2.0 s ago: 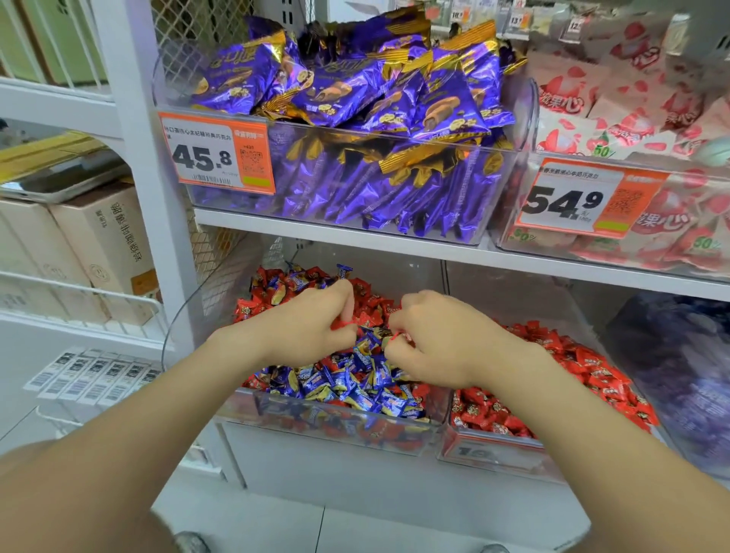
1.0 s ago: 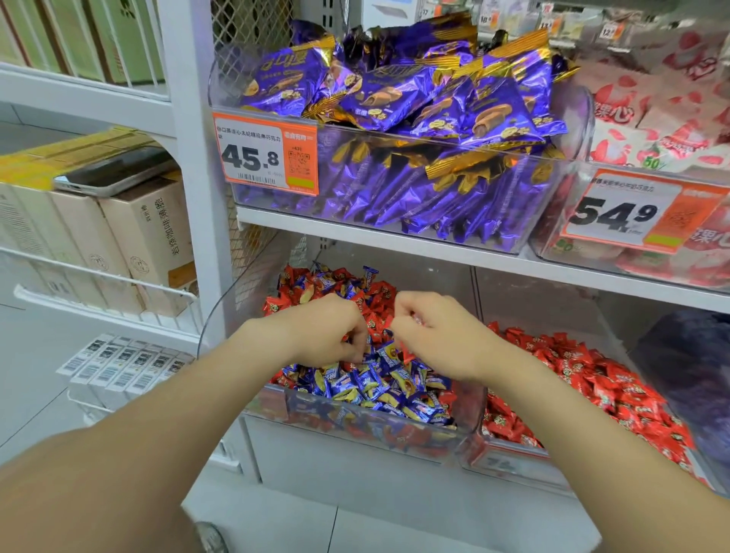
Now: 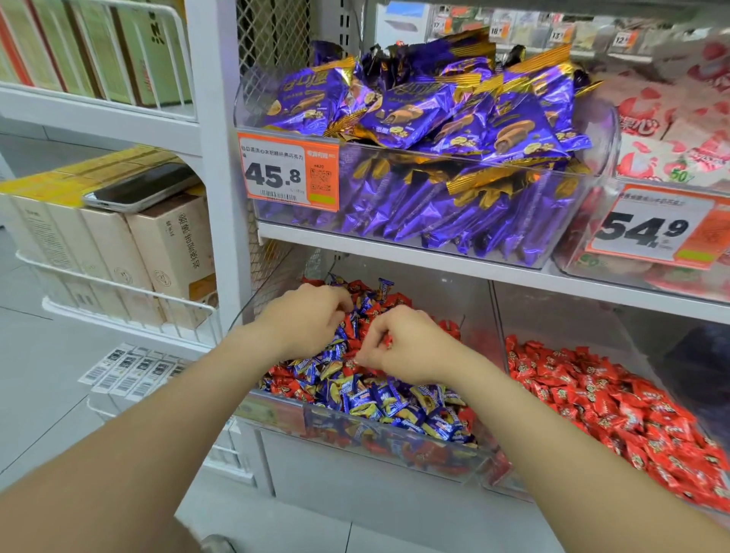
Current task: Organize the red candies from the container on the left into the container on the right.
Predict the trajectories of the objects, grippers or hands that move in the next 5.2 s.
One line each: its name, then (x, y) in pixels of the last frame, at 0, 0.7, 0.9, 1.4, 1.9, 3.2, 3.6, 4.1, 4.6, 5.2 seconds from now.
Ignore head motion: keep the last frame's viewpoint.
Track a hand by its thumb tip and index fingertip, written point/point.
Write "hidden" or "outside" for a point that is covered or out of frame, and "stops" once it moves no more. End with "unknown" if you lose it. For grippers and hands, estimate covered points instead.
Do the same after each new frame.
handful of red candies: (384, 341) (374, 316) (380, 310) (390, 340) (400, 323) (625, 394) hidden hidden hidden hidden
handful of red candies: hidden hidden hidden hidden (373, 334) (613, 378) hidden hidden hidden hidden
left hand: (340, 307)/(346, 313) (332, 325)/(333, 320) (339, 318)/(335, 315) (364, 336)/(357, 332) (363, 341)/(359, 341) (637, 393)/(640, 380) (472, 365)/(486, 383) (398, 382)/(426, 401) (430, 367)/(431, 352) (366, 284)/(338, 271)
right hand: (359, 357)/(371, 366) (366, 321)/(366, 308) (373, 310)/(382, 312) (376, 351)/(385, 341) (391, 323)/(409, 333) (631, 395)/(610, 389) (552, 398)/(523, 398) (464, 449)/(453, 432) (547, 368)/(524, 351) (403, 310)/(424, 301)

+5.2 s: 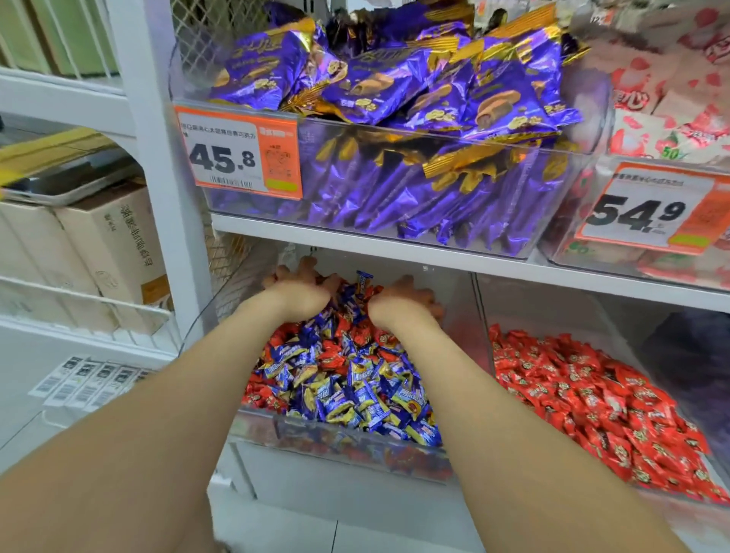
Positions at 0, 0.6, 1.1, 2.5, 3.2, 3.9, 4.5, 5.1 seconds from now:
scoop of red and blue candies: (351, 296) (356, 300) (364, 314) hidden hidden hidden hidden hidden
handful of red candies: hidden hidden hidden (419, 322) (401, 333) (386, 342) (402, 320) (381, 370)
handful of red candies: hidden hidden hidden (357, 336) (339, 321) (334, 345) (335, 353) (335, 371)
left hand: (342, 277)/(312, 264) (352, 262)/(346, 274) (361, 313)/(359, 309) (367, 348)/(377, 330) (361, 326)/(347, 320) (341, 367)/(333, 350) (337, 357)/(331, 358) (361, 400)/(348, 382)
right hand: (382, 303)/(405, 293) (365, 269)/(347, 287) (375, 332)/(354, 317) (401, 337)/(390, 315) (380, 356)/(367, 320) (377, 350)/(380, 346) (372, 324)/(382, 338) (361, 403)/(359, 377)

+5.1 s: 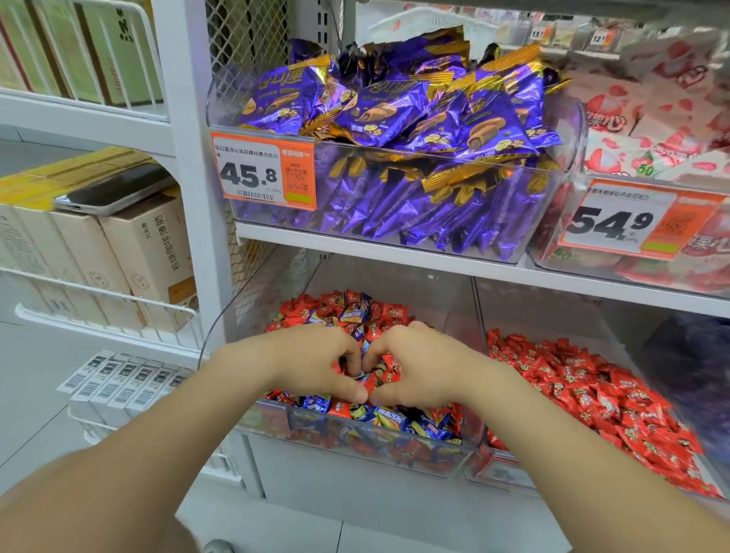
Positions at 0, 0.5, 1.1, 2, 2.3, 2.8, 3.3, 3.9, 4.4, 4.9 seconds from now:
handful of red candies: (386, 367) (440, 338) (588, 391) hidden hidden hidden hidden hidden hidden hidden
handful of red candies: (343, 367) (371, 331) (587, 389) hidden hidden hidden hidden hidden hidden hidden
handful of red candies: hidden hidden hidden hidden (380, 325) (399, 320) (418, 310) (465, 351) (501, 339) (459, 344)
handful of red candies: hidden hidden hidden hidden hidden hidden (365, 325) (407, 348) (446, 369) (386, 324)
left hand: (367, 394)/(355, 378) (403, 337)/(394, 344) (610, 410)/(590, 378) (373, 335)/(374, 322) (340, 309)/(361, 301) (382, 348)/(384, 323) (370, 335)/(366, 321) (393, 351)/(424, 355) (450, 385)/(440, 377) (388, 316)/(391, 323)
right hand: (367, 396)/(365, 374) (410, 326)/(427, 345) (566, 425)/(559, 373) (434, 338)/(428, 337) (377, 348)/(373, 317) (392, 325)/(382, 319) (402, 319)/(398, 337) (435, 384)/(444, 359) (474, 335)/(472, 349) (416, 367)/(417, 358)

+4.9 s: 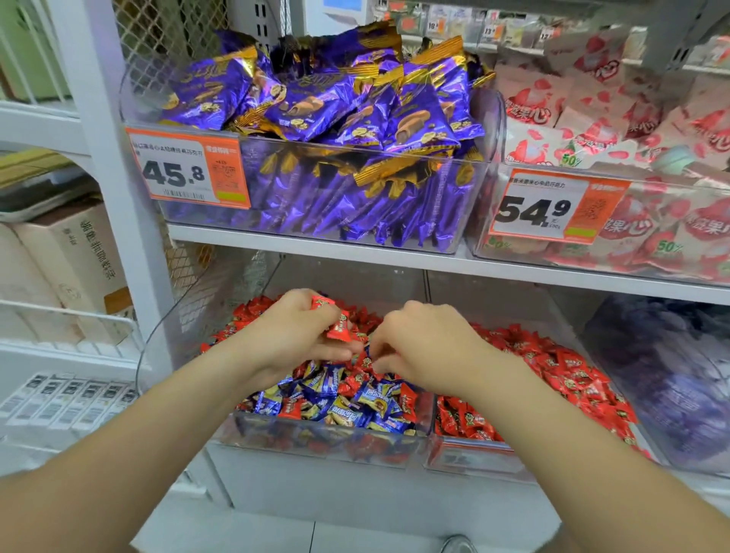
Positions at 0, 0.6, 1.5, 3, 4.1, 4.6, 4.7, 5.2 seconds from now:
handful of red candies: (408, 335) (364, 344) (352, 357) (532, 359) hidden hidden hidden hidden
handful of red candies: (335, 320) (320, 330) (299, 344) (520, 364) hidden hidden hidden hidden
left hand: (337, 313)/(341, 320) (330, 344)/(301, 376) (307, 363)/(311, 352) (530, 370)/(527, 354) (263, 336)/(264, 316) (277, 327)/(288, 314) (263, 314)/(286, 305) (267, 320)/(285, 305)
right hand: (366, 361)/(368, 352) (354, 353)/(353, 364) (344, 375)/(339, 360) (516, 383)/(507, 343) (328, 317)/(342, 313) (331, 324)/(325, 320) (334, 318)/(323, 313) (302, 289)/(322, 310)

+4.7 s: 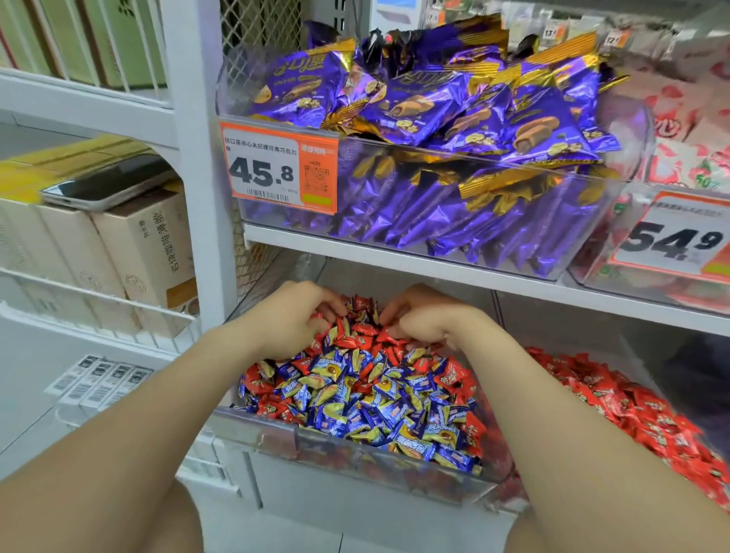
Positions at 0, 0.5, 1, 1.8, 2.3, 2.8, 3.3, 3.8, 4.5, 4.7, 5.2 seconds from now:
handful of red candies: (390, 334) (384, 325) (384, 322) (395, 325) (402, 327) (426, 338) (420, 364) (433, 328) (435, 356) (437, 345) (430, 356)
handful of red candies: (321, 320) (324, 319) hidden hidden (355, 315) (360, 321) (366, 326) (357, 313) (353, 326) (352, 330) (349, 341)
left hand: (320, 321)/(343, 314) (324, 328)/(342, 313) (361, 343)/(348, 339) (363, 292)/(357, 297) (357, 321)/(346, 330) (375, 326)/(397, 324) (369, 341)/(368, 338) (371, 313)/(373, 315) (381, 362)/(374, 350) (380, 334)/(368, 336) (384, 364)/(356, 358)
right hand: (391, 331)/(380, 325) (362, 298)/(381, 322) (388, 336)/(385, 338) (386, 340)/(395, 339) (397, 328)/(390, 336) (391, 369)/(420, 356) (405, 380)/(406, 374) (429, 333)/(421, 335) (425, 376)/(429, 372) (417, 358)/(425, 358) (423, 354)/(416, 364)

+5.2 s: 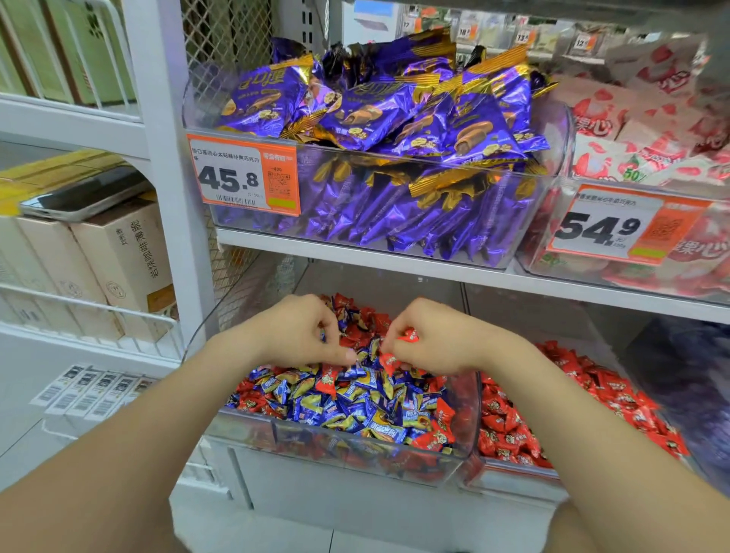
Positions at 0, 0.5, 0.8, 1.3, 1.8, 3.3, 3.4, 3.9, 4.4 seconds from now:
handful of red candies: (400, 347) (424, 380) (408, 362) (530, 342) hidden hidden hidden hidden hidden
handful of red candies: (324, 336) (334, 333) (359, 347) (439, 397) (503, 347) hidden hidden hidden hidden
scoop of red and blue candies: hidden hidden hidden hidden hidden (285, 374) (290, 368) (352, 345) hidden
left hand: (357, 356)/(331, 352) (347, 335)/(335, 337) (384, 354)/(371, 366) (461, 429)/(453, 405) (518, 339)/(506, 345) (241, 413)/(275, 336) (256, 407)/(279, 341) (318, 365)/(356, 307) (336, 348)/(351, 322)
right hand: (393, 345)/(388, 355) (407, 418)/(410, 407) (444, 429)/(431, 419) (501, 323)/(543, 369) (562, 366)/(538, 365) (294, 431)/(287, 342) (298, 409)/(297, 337) (388, 383)/(366, 322) (358, 370)/(354, 338)

